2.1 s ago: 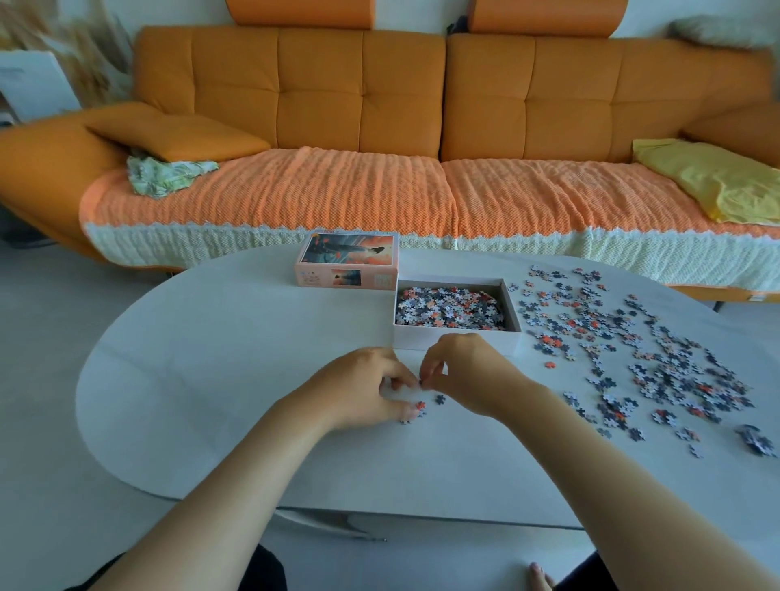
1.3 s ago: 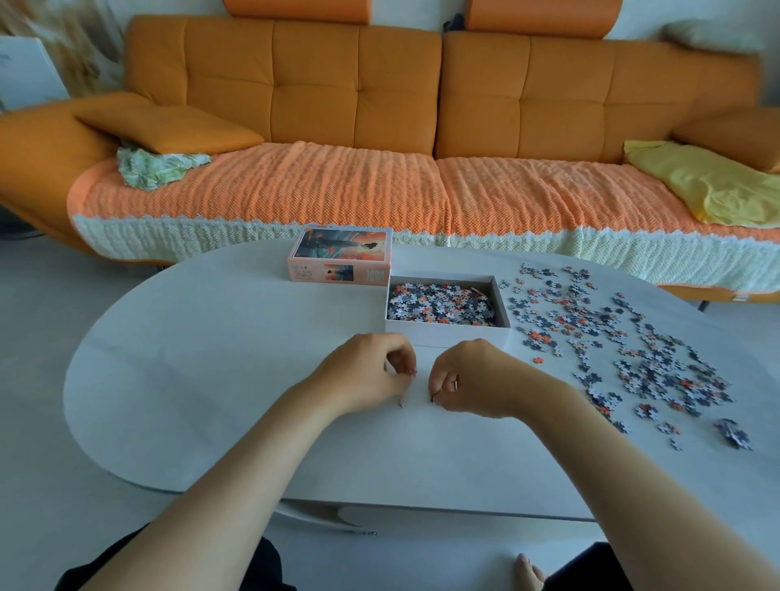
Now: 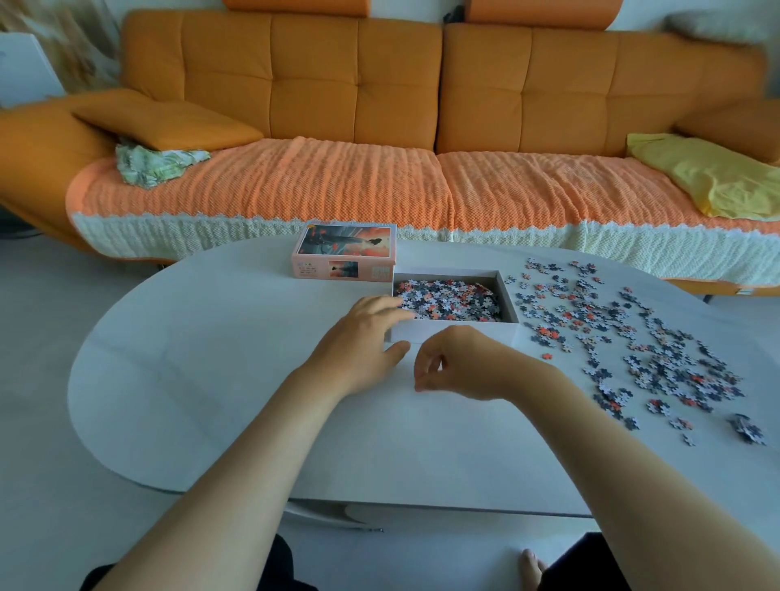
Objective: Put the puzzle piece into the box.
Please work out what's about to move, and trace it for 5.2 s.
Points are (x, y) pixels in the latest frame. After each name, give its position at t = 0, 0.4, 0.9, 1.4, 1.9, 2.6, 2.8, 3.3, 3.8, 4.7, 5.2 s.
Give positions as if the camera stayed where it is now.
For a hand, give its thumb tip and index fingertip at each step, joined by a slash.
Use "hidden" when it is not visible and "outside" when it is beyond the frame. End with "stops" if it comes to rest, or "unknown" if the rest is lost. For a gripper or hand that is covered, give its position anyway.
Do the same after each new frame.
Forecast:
pile of puzzle pieces: (646, 385) (646, 385) (646, 385) (683, 402) (687, 390) (615, 400) (571, 406) (568, 408) (568, 408) (481, 390) (471, 394)
left hand: (407, 337)/(412, 309) (415, 322)/(411, 311) (554, 370)/(557, 338) (645, 430)/(607, 334) (659, 404)/(634, 346) (608, 425)/(582, 357) (569, 420)/(549, 366) (494, 357)/(487, 303) (561, 399)/(548, 335) (491, 409)/(476, 332) (486, 433)/(476, 342)
right hand: (417, 385)/(419, 385) (457, 311)/(458, 295) (551, 343)/(549, 314) (628, 387)/(609, 358) (632, 379)/(620, 348) (580, 379)/(568, 363) (544, 385)/(532, 374) (536, 352)/(543, 318) (564, 342)/(553, 328) (501, 341)/(490, 345) (488, 394)/(486, 362)

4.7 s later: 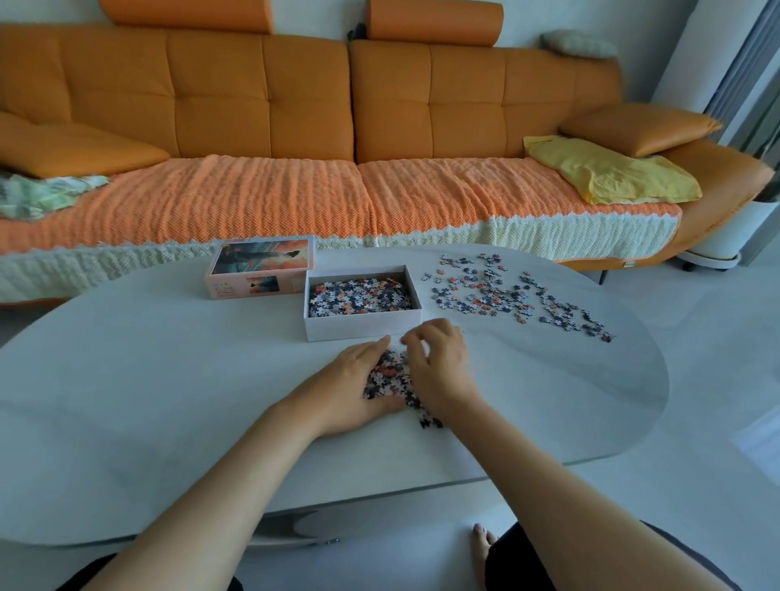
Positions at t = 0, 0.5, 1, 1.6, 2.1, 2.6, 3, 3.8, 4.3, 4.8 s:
pile of puzzle pieces: (392, 380) (387, 386) (355, 378) (370, 387) (375, 383) (371, 384) (362, 387) (362, 387) (365, 392) (361, 384)
left hand: (409, 397)/(391, 329) (406, 420)/(392, 337) (358, 389)/(352, 328) (342, 347)/(338, 303) (371, 395)/(369, 345) (358, 371)/(366, 365) (344, 306)/(351, 302) (341, 333)/(347, 293) (366, 401)/(365, 344) (346, 406)/(344, 354)
right hand: (413, 334)/(406, 339) (406, 384)/(404, 355) (362, 370)/(366, 344) (398, 332)/(384, 305) (384, 392)/(374, 355) (378, 371)/(368, 360) (365, 311)/(362, 304) (371, 312)/(362, 305) (390, 363)/(355, 364) (391, 404)/(381, 359)

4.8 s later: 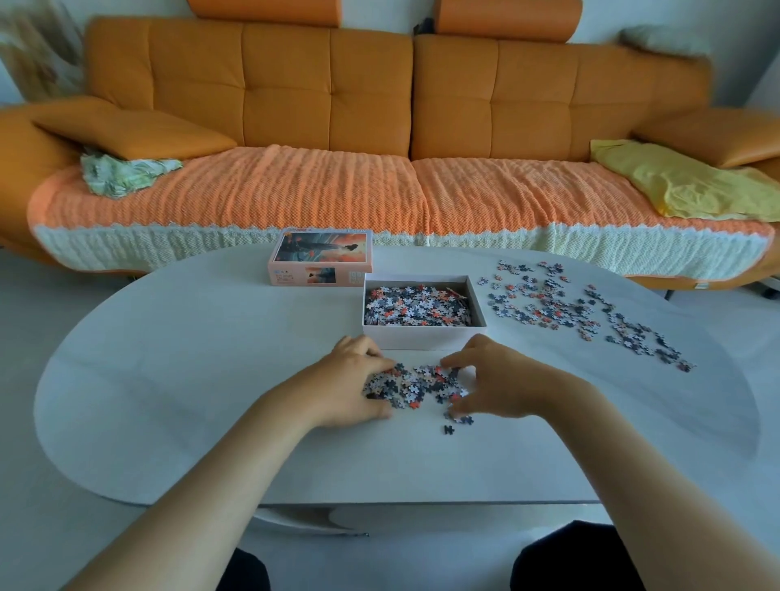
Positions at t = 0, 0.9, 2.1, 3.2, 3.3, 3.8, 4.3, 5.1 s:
left hand: (399, 406)/(398, 353) (400, 368)/(407, 364) (395, 352)/(402, 336) (410, 407)/(408, 356) (416, 400)/(418, 358) (399, 379)/(407, 368) (406, 296)/(409, 287) (399, 327)/(410, 314)
right hand: (446, 411)/(436, 362) (426, 379)/(420, 372) (425, 334)/(405, 331) (439, 425)/(431, 362) (431, 412)/(430, 368) (424, 379)/(418, 371) (438, 300)/(433, 290) (445, 318)/(425, 311)

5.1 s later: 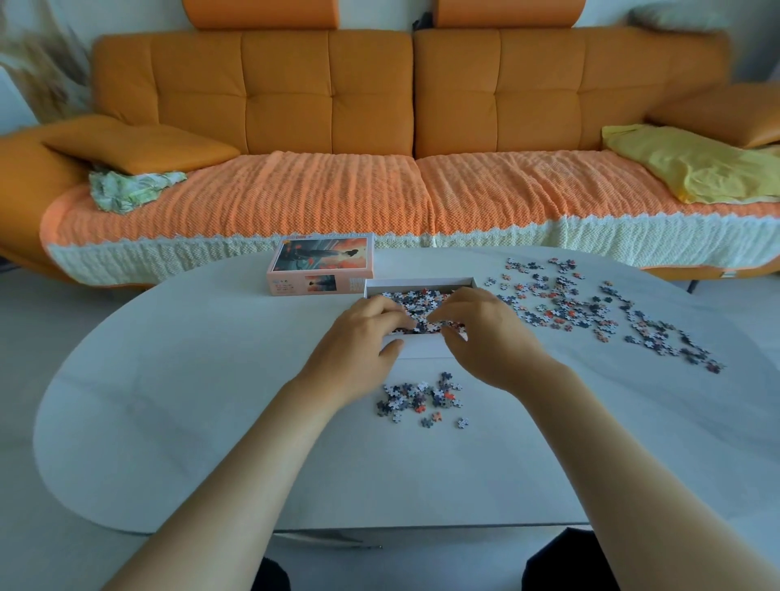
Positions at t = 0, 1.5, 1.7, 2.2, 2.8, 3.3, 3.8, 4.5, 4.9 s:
left hand: (400, 336)/(412, 321) (418, 403)/(429, 393) (412, 398)/(417, 380) (417, 350)/(417, 338) (416, 316)/(428, 308) (409, 337)/(414, 332) (407, 401)/(408, 373) (417, 402)/(423, 365) (421, 400)/(422, 365)
right hand: (448, 325)/(427, 318) (419, 414)/(423, 392) (421, 405)/(422, 385) (430, 344)/(421, 339) (469, 305)/(439, 295) (460, 333)/(428, 328) (463, 380)/(417, 380) (432, 409)/(427, 375) (432, 407)/(429, 373)

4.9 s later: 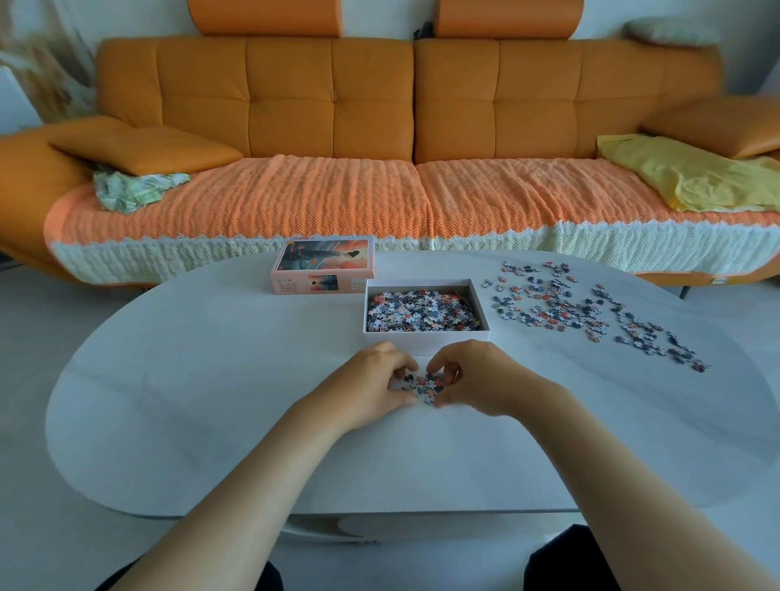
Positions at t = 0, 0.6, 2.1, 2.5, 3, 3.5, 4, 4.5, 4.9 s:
left hand: (419, 395)/(421, 362) (421, 392)/(421, 386) (420, 390)/(429, 369) (422, 391)/(422, 383) (415, 333)/(410, 333) (407, 313)/(413, 308) (406, 395)/(409, 387) (412, 395)/(415, 383) (394, 370)/(397, 366)
right hand: (430, 401)/(428, 369) (428, 393)/(429, 393) (456, 369)/(450, 370) (456, 376)/(457, 376) (443, 368)/(437, 371) (436, 333)/(430, 333) (439, 407)/(439, 402) (442, 398)/(442, 393) (424, 392)/(415, 392)

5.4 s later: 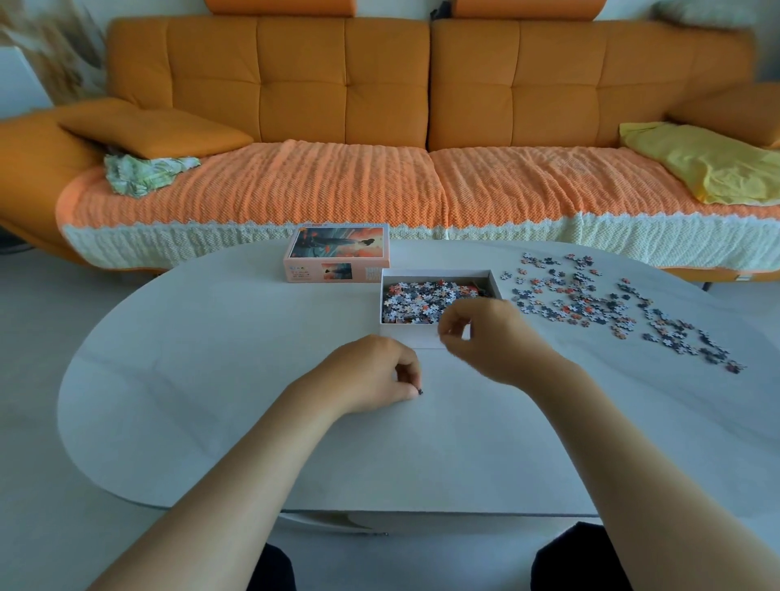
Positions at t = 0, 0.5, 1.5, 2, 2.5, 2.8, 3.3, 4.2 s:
pile of puzzle pieces: (601, 306) (601, 306) (601, 306) (605, 305) (583, 304) (581, 307) (573, 319) (576, 365)
left hand: (415, 388)/(416, 389) (438, 308)/(439, 299) (611, 319)/(585, 277) (620, 314)/(606, 285) (593, 288)/(572, 262) (580, 262)/(567, 243) (613, 270)/(602, 256) (577, 311)/(574, 306)
right hand: (448, 337)/(442, 338) (466, 299)/(458, 304) (650, 331)/(655, 308) (638, 327)/(620, 299) (611, 302)/(605, 277) (618, 287)/(621, 264) (601, 283)/(610, 255) (611, 356)/(601, 320)

